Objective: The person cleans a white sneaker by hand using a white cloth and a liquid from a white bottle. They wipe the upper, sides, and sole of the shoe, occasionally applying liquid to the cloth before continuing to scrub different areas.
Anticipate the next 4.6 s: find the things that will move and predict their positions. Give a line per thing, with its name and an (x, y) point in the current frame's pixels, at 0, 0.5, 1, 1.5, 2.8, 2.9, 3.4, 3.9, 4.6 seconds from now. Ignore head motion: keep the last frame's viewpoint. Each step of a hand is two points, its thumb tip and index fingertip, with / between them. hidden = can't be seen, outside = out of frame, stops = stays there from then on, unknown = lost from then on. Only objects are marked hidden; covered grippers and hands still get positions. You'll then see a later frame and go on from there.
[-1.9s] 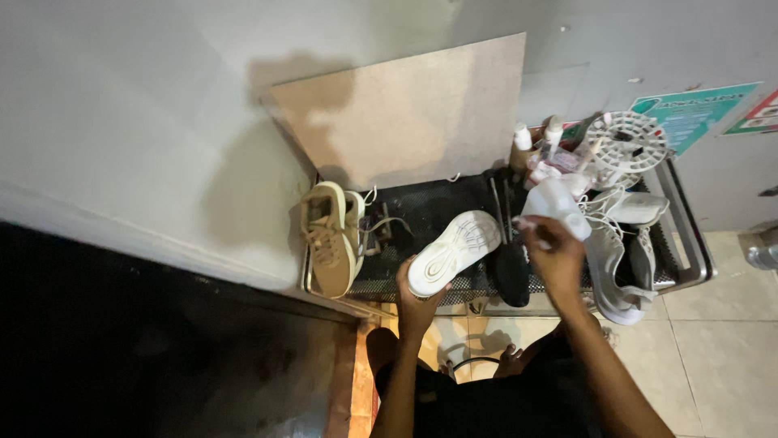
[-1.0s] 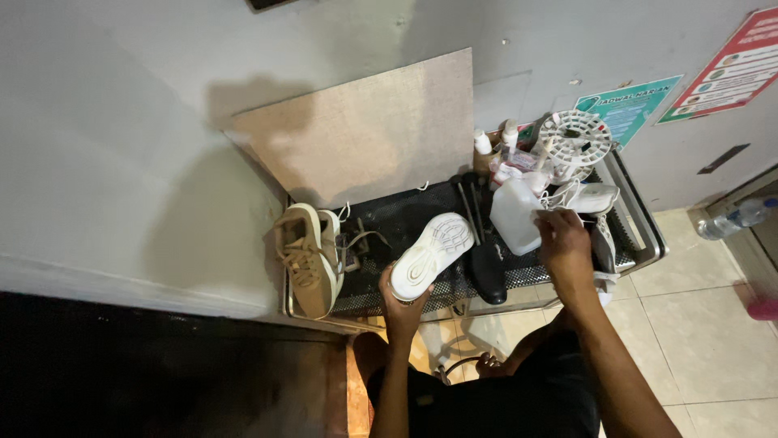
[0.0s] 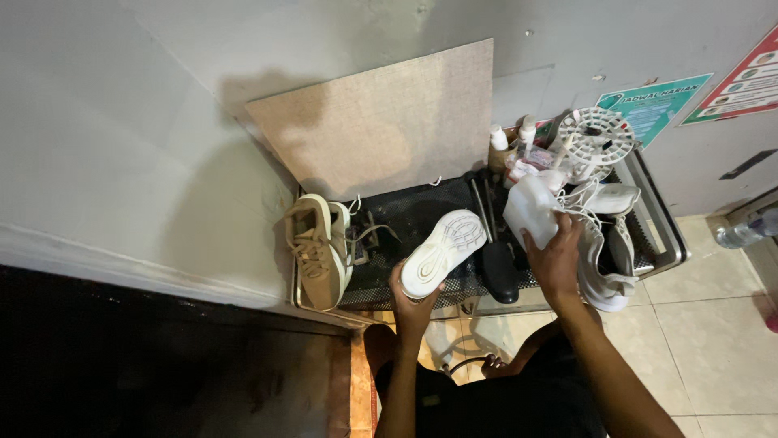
white plastic jug: (534, 212) (526, 193) (469, 199) (514, 184) (526, 216) stops
small white cloth: hidden hidden hidden hidden (551, 203) (542, 199) (455, 250) (457, 246) (446, 245)
left hand: (446, 287)/(406, 264) (437, 289)/(400, 267) (440, 289)/(401, 270) (438, 290)/(398, 271) (431, 293)/(395, 273) (433, 293)/(394, 273) (435, 297)/(404, 271) stops
right hand: (524, 233)/(556, 214) (530, 210)/(586, 196) (503, 198)/(491, 203) (522, 191)/(591, 173) (559, 199)/(557, 199) (542, 199)/(544, 196) (450, 254)/(447, 246) (457, 247)/(459, 242) (448, 246)/(446, 240)

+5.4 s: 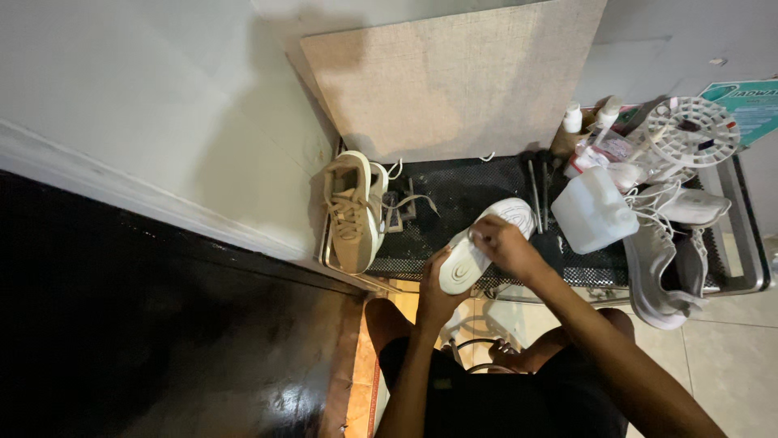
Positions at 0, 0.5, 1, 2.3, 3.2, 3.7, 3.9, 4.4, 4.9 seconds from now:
right hand: (475, 240)/(472, 240) (470, 247)/(467, 244) (468, 250)/(464, 247) (486, 225)/(481, 222) (475, 247)/(469, 242) (475, 247)/(472, 244) (474, 247)/(472, 246) (483, 243)/(480, 241) (494, 247)/(484, 244)

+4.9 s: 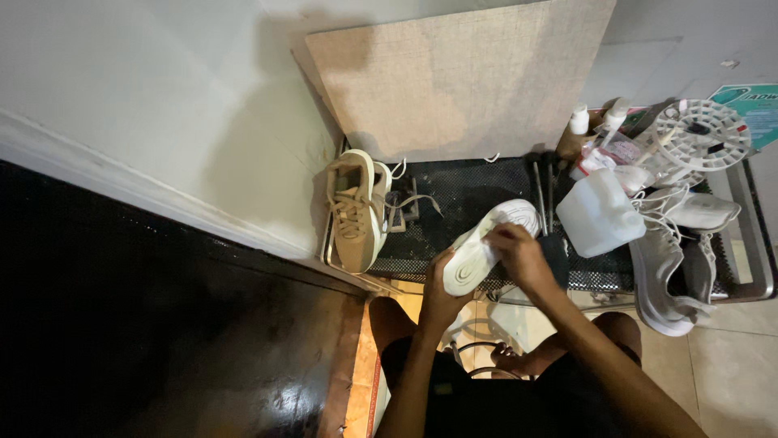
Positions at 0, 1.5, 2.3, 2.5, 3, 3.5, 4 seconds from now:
small white cloth: (487, 240) (478, 246) (469, 243) (474, 242) (472, 244) (463, 242) (469, 240)
right hand: (497, 250)/(487, 246) (484, 250)/(476, 249) (473, 246)/(469, 243) (479, 246)/(473, 242) (476, 246)/(470, 243) (466, 241)/(463, 242) (473, 244)/(468, 242)

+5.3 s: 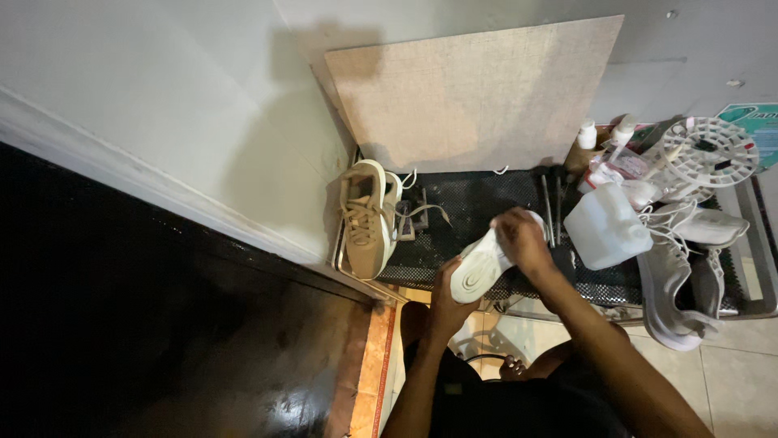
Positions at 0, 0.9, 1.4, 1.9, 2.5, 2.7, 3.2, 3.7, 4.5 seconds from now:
small white cloth: (495, 226) (498, 249) (493, 251) (485, 247) stops
right hand: (496, 228)/(493, 224) (499, 252)/(497, 244) (490, 253)/(488, 249) (484, 250)/(480, 245) (484, 251)/(480, 249) (490, 253)/(482, 248) (498, 253)/(486, 249) (492, 253)/(480, 245) (491, 251)/(483, 251)

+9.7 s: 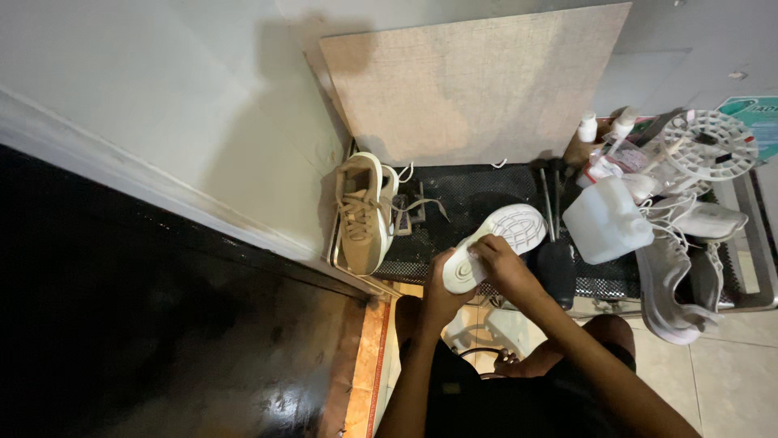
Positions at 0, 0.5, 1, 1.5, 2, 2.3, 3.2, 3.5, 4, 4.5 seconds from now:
small white cloth: (473, 253) (479, 245) (483, 243) (486, 244) (481, 247) (473, 253) (485, 242) (458, 258) (483, 244) (475, 236)
left hand: (476, 290)/(455, 255) (475, 293)/(454, 254) (474, 294)/(456, 255) (476, 293)/(456, 254) (474, 290)/(454, 254) (475, 292)/(453, 254) (475, 294)/(454, 254) (474, 294)/(453, 255) (478, 288)/(456, 250) (478, 276)/(459, 239)
right hand: (479, 256)/(469, 253) (490, 255)/(477, 250) (491, 248)/(480, 243) (492, 251)/(480, 244) (490, 258)/(480, 250) (482, 262)/(470, 260) (486, 250)/(479, 241) (466, 265)/(453, 259) (491, 248)/(481, 243) (481, 246)/(471, 236)

